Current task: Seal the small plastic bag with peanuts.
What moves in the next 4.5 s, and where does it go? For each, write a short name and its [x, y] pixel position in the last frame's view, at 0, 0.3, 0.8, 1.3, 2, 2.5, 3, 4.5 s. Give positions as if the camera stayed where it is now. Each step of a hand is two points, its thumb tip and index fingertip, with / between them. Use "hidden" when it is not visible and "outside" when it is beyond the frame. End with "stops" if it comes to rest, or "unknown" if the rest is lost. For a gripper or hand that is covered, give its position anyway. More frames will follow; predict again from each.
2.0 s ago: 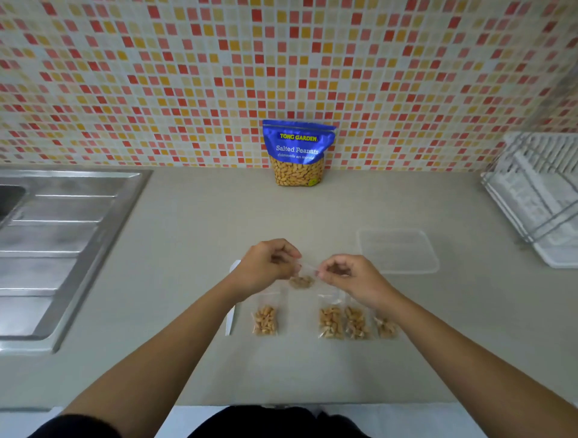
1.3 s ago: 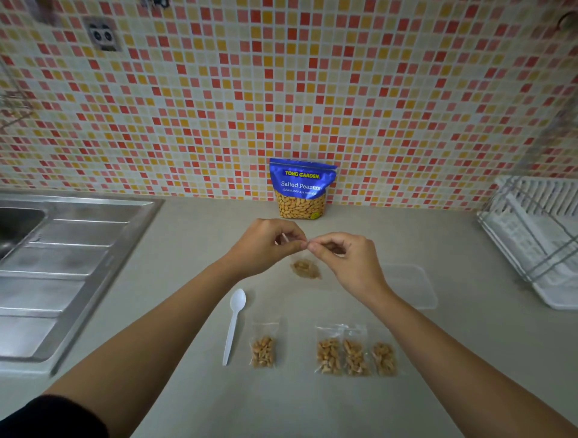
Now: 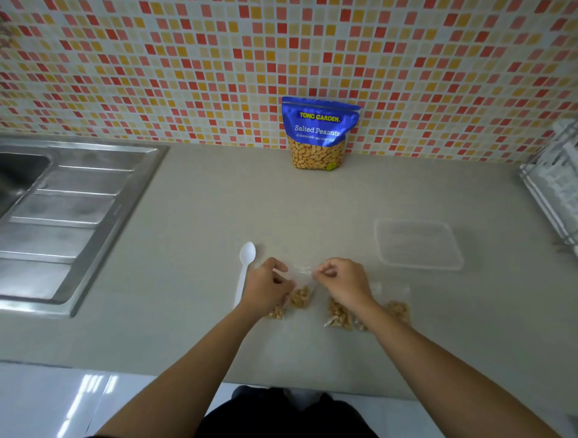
small clear bag of peanuts: [338, 312] [338, 312] [338, 312] [344, 307] [338, 196] [338, 198] [339, 199] hidden
small clear bag of peanuts: [359, 322] [359, 322] [359, 322] [359, 322] [359, 322] [359, 322] [359, 322] [371, 309]
left hand: [291, 282]/[285, 274] [289, 282]/[285, 274] [339, 291]/[331, 273] [339, 287]/[338, 269] [339, 183]/[339, 180] [333, 171]/[329, 171] [326, 168]/[316, 170] [360, 290]/[351, 276]
right hand: [313, 273]/[317, 274] [318, 274]/[320, 272] [350, 291]/[350, 277] [353, 290]/[351, 284] [348, 185]/[347, 179] [341, 177]/[343, 179] [350, 174]/[352, 178] [377, 290]/[373, 282]

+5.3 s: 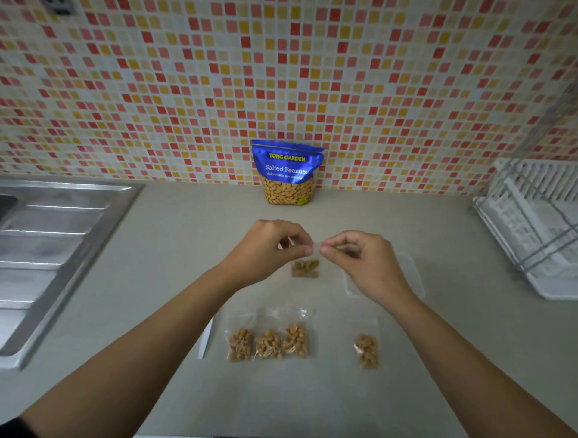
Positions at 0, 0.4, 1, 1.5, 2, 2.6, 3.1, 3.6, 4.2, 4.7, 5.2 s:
small clear bag of peanuts: [305, 264] [291, 251] [288, 234] [320, 322] [323, 336] stops
small clear bag of peanuts: [366, 346] [366, 346] [366, 346] [366, 346] [368, 345] [369, 344] [372, 346] [354, 265] [310, 214] [306, 213] [310, 216]
left hand: [311, 250]/[311, 247] [296, 229]/[292, 229] [283, 211]/[281, 215] [314, 312]/[310, 310] [310, 318]/[304, 309] [350, 324]/[343, 314] [360, 327]/[346, 312] [341, 248]/[335, 247] [308, 197]/[309, 188] [310, 193]/[313, 187] [310, 189]/[309, 189]
right hand: [320, 249]/[321, 249] [300, 234]/[301, 239] [307, 218]/[307, 222] [331, 297]/[331, 294] [333, 312]/[336, 307] [377, 325]/[379, 328] [376, 327]/[378, 319] [369, 245]/[371, 242] [321, 192]/[322, 192] [314, 191]/[314, 189] [315, 192]/[316, 191]

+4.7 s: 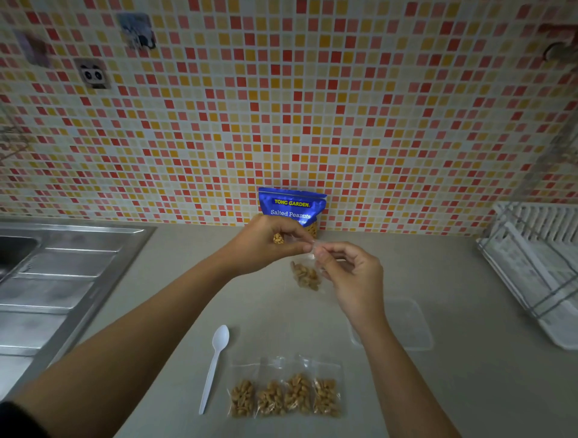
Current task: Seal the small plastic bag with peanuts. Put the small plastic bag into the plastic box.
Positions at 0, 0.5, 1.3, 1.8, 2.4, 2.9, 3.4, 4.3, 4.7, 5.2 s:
small clear bag of peanuts: [307, 270] [311, 272] [325, 270] [355, 395] [356, 401] stops
clear rectangular plastic box: [402, 326] [402, 326] [402, 326] [402, 326] [402, 326] [352, 311] [298, 314] [301, 322] stops
clear plastic box lid: [402, 322] [402, 322] [402, 322] [402, 322] [402, 322] [353, 307] [297, 307] [299, 309] [301, 291] [304, 275]
left hand: [311, 248]/[314, 242] [312, 244]/[310, 242] [316, 267]/[315, 254] [350, 383]/[340, 373] [344, 341]/[334, 331] [317, 322]/[315, 319] [266, 324]/[263, 310] [266, 325]/[262, 324] [260, 296]/[260, 288] [271, 274]/[271, 269]
right hand: [315, 247]/[315, 245] [316, 247]/[317, 248] [345, 247]/[346, 249] [367, 372]/[369, 370] [426, 341]/[430, 344] [382, 320]/[384, 321] [327, 324]/[334, 315] [330, 325]/[337, 313] [343, 301]/[343, 289] [337, 281]/[339, 279]

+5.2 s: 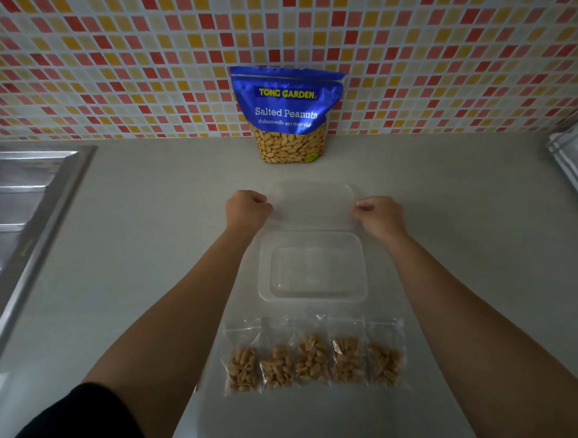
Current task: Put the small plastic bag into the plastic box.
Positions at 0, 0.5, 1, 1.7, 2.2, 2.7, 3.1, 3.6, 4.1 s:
small clear bag of peanuts: [243, 364] [243, 364] [243, 364] [269, 275] [272, 276] [276, 277] stops
small clear bag of peanuts: [277, 362] [277, 362] [277, 362] [277, 362] [277, 362] [277, 362] [277, 362] [257, 361] [247, 365]
small clear bag of peanuts: [312, 354] [312, 354] [312, 354] [312, 354] [312, 354] [312, 354] [312, 354] [292, 351] [277, 358]
left hand: [265, 207]/[264, 198] [262, 206]/[260, 201] [231, 318]/[221, 313] [269, 255]/[258, 256] [274, 273]/[278, 269] [280, 271]/[279, 270] [259, 315]/[251, 323] [248, 345]/[237, 359] [239, 350]/[246, 348]
right hand: [355, 209]/[357, 204] [350, 207]/[354, 202] [352, 254]/[368, 250] [357, 258]/[358, 258] [356, 260]/[356, 256] [352, 257]/[356, 260] [333, 320]/[338, 313] [288, 343]/[299, 325] [280, 348]/[288, 333]

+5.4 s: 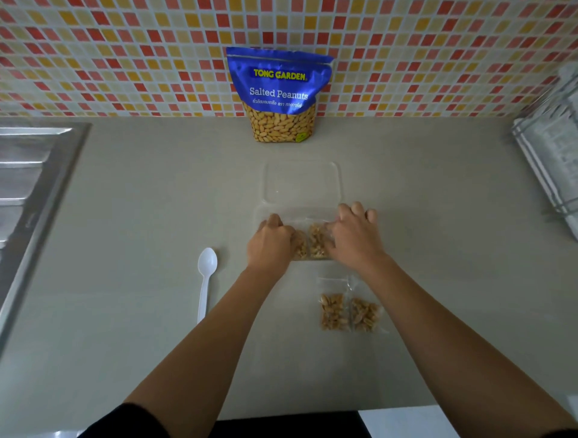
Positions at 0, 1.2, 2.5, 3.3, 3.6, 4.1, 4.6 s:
small clear bag of peanuts: [332, 307] [293, 241] [289, 249] [277, 248] stops
small clear bag of peanuts: [364, 310] [346, 255] [314, 246] stops
clear plastic box lid: [302, 183] [302, 183] [302, 183] [300, 185] [298, 228] [296, 239] [295, 241]
left hand: [293, 234]/[289, 234] [288, 232]/[279, 235] [280, 242]/[276, 225] [257, 186]/[252, 174] [250, 231]/[247, 223] [245, 239]/[245, 230] [245, 244]/[244, 233]
right hand: [326, 233]/[327, 225] [346, 244]/[359, 244] [304, 250]/[307, 227] [342, 188]/[357, 169] [345, 229]/[347, 213] [340, 246]/[343, 232] [338, 246]/[342, 231]

